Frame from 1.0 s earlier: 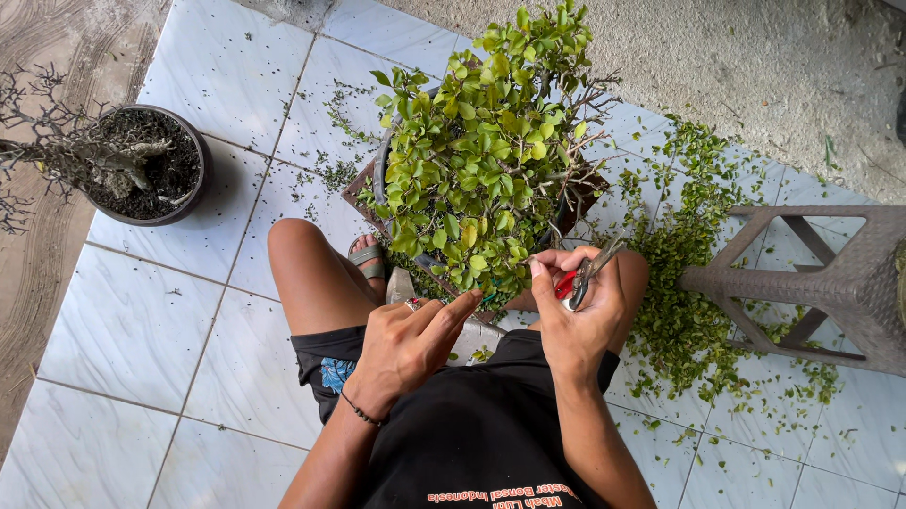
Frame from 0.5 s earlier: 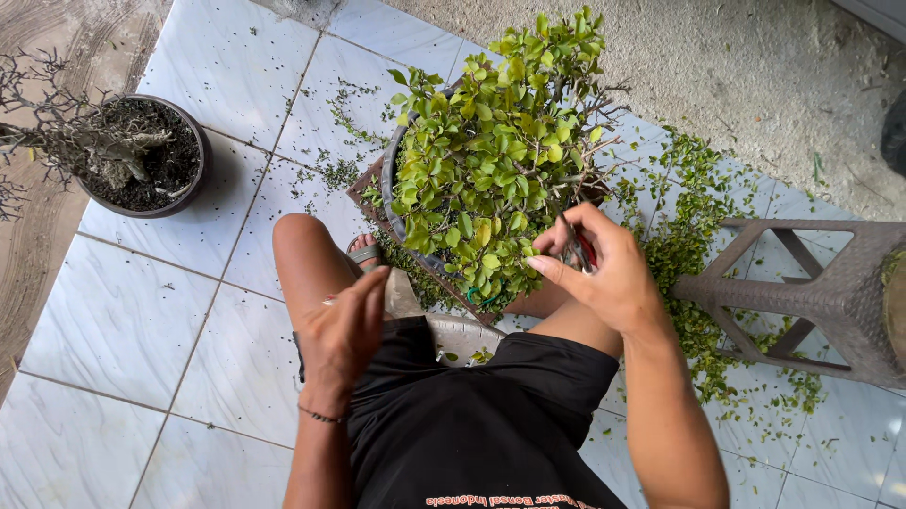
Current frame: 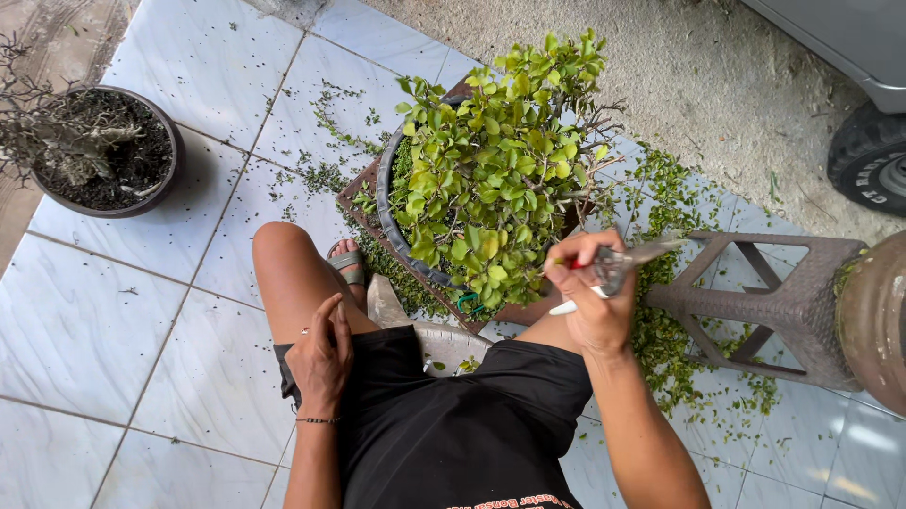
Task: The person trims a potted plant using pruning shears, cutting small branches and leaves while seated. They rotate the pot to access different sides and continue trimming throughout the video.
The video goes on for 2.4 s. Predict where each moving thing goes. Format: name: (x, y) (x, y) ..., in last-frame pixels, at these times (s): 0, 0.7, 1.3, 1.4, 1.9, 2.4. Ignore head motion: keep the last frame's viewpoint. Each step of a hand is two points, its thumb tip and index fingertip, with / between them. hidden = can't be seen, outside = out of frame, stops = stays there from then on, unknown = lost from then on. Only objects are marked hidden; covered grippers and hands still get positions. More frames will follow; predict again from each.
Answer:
red-handled pruning shears: (612, 266) (561, 288) (588, 355) (585, 360) (589, 359) (592, 361)
left hand: (339, 312)/(341, 296) (334, 305)/(341, 288) (522, 283)/(537, 264) (528, 276)/(542, 267) (510, 273)/(496, 260) (520, 267)/(508, 264)
right hand: (547, 262)/(580, 267) (536, 282)/(548, 280) (560, 356)/(559, 361) (558, 364)/(559, 364) (566, 363)/(566, 364) (572, 359)/(574, 362)

